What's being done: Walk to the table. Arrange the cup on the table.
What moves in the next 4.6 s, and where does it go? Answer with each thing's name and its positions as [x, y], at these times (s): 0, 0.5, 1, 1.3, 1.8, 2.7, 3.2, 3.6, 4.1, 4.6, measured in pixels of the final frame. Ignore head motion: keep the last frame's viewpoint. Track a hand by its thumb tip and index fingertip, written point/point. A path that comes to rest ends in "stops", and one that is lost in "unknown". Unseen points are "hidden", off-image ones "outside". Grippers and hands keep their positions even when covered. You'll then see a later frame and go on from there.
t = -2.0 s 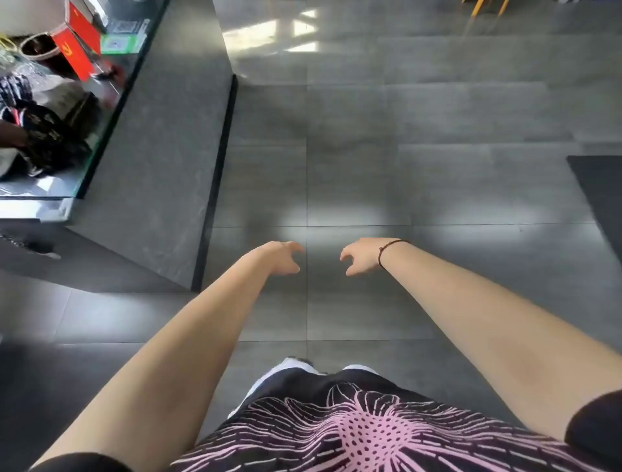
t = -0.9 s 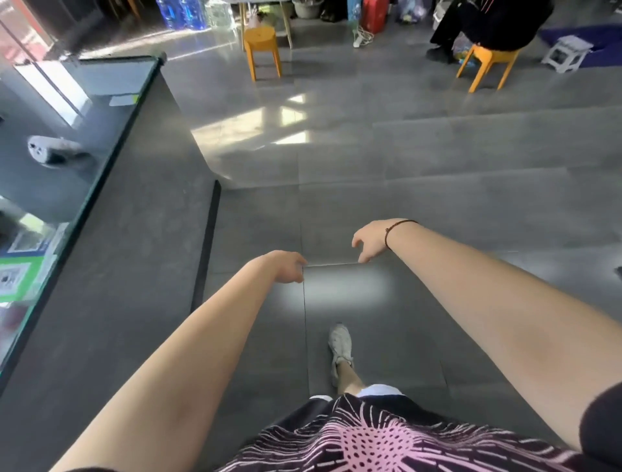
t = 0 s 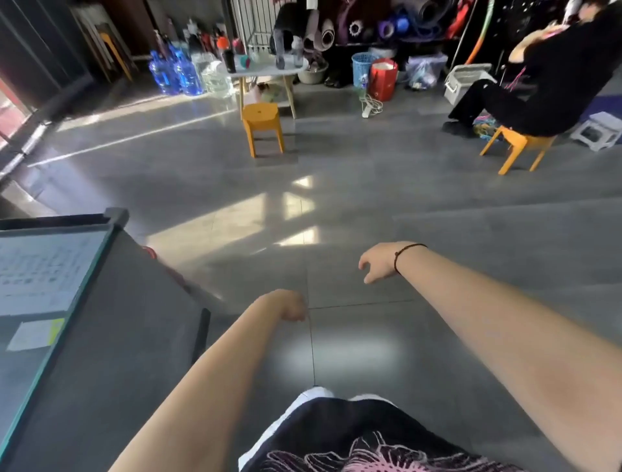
left hand: [301, 315]/[302, 303] [292, 186]/[286, 191] [298, 108]/[291, 114] [296, 80]/[292, 87] [296, 55]/[292, 62] [283, 19]/[281, 24] [282, 8]/[280, 13] [279, 8]/[277, 13] [272, 10]/[272, 14] [262, 28]/[263, 32]
right hand: [367, 279]/[365, 268] [319, 169]/[325, 172] [318, 103]/[323, 109] [315, 79]/[321, 86] [313, 50]/[317, 57] [296, 15]/[299, 21] [289, 2]/[290, 8] [285, 0]/[285, 7] [276, 7]/[278, 13] [265, 21]/[268, 20]

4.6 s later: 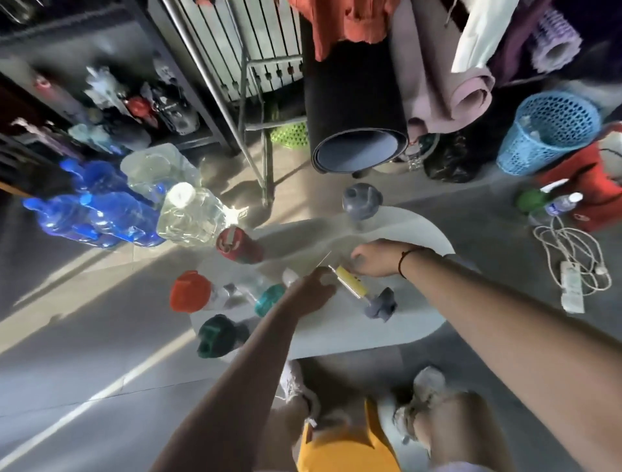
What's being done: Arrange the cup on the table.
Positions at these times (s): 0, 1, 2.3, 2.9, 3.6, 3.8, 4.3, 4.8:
smoky shaker with light gray lid: [461, 265] [461, 265] [450, 270] [410, 210] [398, 205] stops
left hand: [334, 288]/[331, 270] [350, 278]/[352, 264] [349, 298]/[370, 276] [344, 311]/[365, 285] [359, 282]/[367, 283] [357, 284]/[366, 284] [356, 236]/[323, 201] [373, 224]/[346, 185]
right hand: [348, 266]/[362, 271] [355, 275]/[355, 262] [426, 280]/[457, 261] [396, 228]/[408, 209] [387, 221]/[400, 202] [384, 223]/[404, 198] [385, 225]/[405, 198] [386, 220]/[413, 193]

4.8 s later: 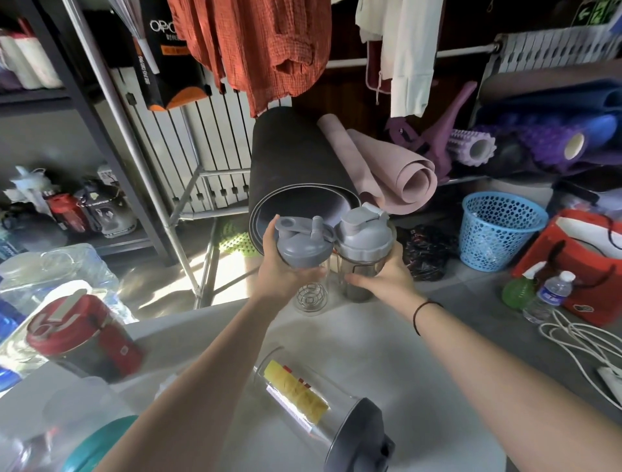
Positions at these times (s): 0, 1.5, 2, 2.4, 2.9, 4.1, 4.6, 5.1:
clear shaker with dark gray lid and yellow label: [323, 413] [335, 421] [171, 241] [239, 267] [242, 275] [245, 283] stops
clear shaker with gray lid and whisk ball: [306, 261] [304, 279] stops
translucent shaker with white lid: [193, 402] [193, 402] [193, 402] [193, 402] [193, 402] [204, 419] [289, 391] [387, 305]
left hand: [327, 275]/[281, 219] [326, 462]/[348, 384] [211, 250]/[149, 237] [260, 276]/[224, 257] [260, 289]/[227, 261] [246, 416]/[220, 346] [290, 405]/[303, 330] [282, 441]/[310, 412]
right hand: [347, 274]/[380, 237] [358, 356]/[373, 330] [360, 356]/[379, 307] [358, 361]/[376, 314] [359, 360]/[375, 309] [359, 358]/[369, 322] [288, 410]/[298, 328] [362, 337]/[380, 303]

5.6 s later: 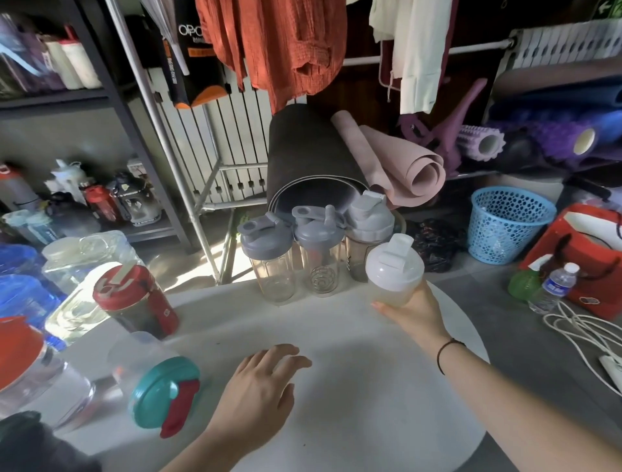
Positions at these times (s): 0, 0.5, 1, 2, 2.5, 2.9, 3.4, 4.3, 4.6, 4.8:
shaker with teal lid and red cap: [155, 382] [155, 382] [159, 396] [335, 288] [339, 289] stops
dark shaker with red lid and strap: [136, 302] [136, 302] [136, 302] [136, 302] [136, 302] [136, 302] [136, 302] [133, 299] [138, 302] [178, 302]
left hand: [288, 401]/[309, 372] [224, 411]/[244, 346] [131, 422]/[205, 362] [353, 299]/[317, 251] [357, 300]/[321, 254] [366, 310]/[324, 258] [347, 327]/[293, 273] [178, 315]/[105, 315] [175, 307]/[133, 308] [217, 314]/[179, 308]
right hand: [372, 305]/[388, 280] [371, 325]/[405, 283] [384, 344]/[433, 309] [384, 359]/[430, 310] [383, 357]/[430, 308] stops

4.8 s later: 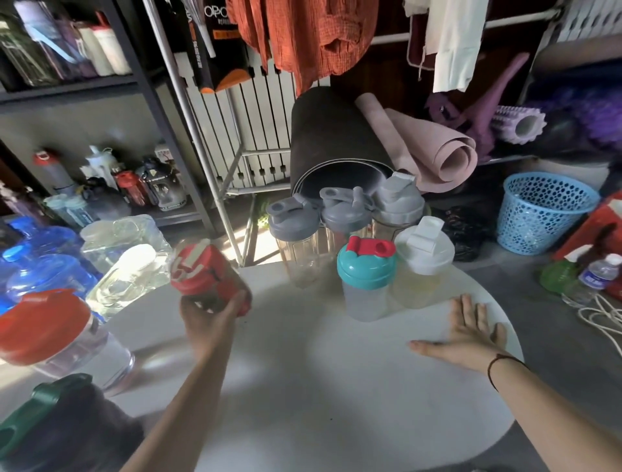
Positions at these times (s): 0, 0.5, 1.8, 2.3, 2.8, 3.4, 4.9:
dark shaker with red lid and strap: [209, 280] [308, 281] stops
black shaker with green cap: [68, 428] [68, 428] [68, 428] [65, 435] [62, 441] [269, 345] [398, 323]
left hand: [246, 293]/[209, 287] [334, 306]/[298, 280] [229, 332]/[189, 258] unknown

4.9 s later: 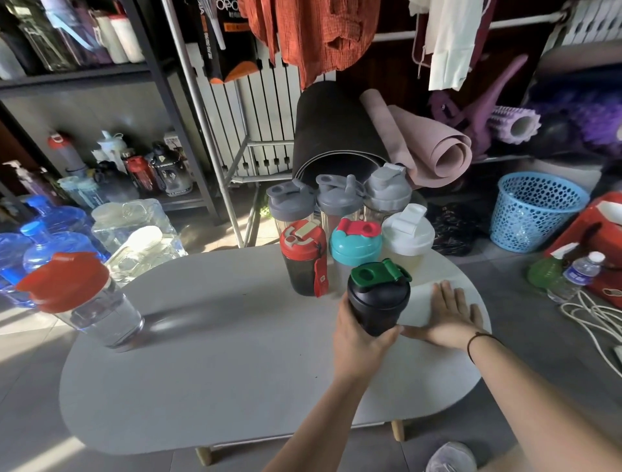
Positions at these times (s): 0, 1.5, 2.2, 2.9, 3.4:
black shaker with green cap: [378, 296] [422, 300] [420, 299] [421, 300] [430, 298]
clear shaker with orange lid: [83, 298] [83, 298] [153, 286] [351, 291] [367, 287]
left hand: [401, 331]/[360, 293] [134, 340]/[37, 354] [204, 323]/[176, 301] [371, 338]/[341, 302] [387, 332]/[351, 293]
right hand: [393, 328]/[438, 281] [423, 350]/[432, 295] [418, 347]/[434, 295] [399, 338]/[418, 293] [412, 336]/[421, 303]

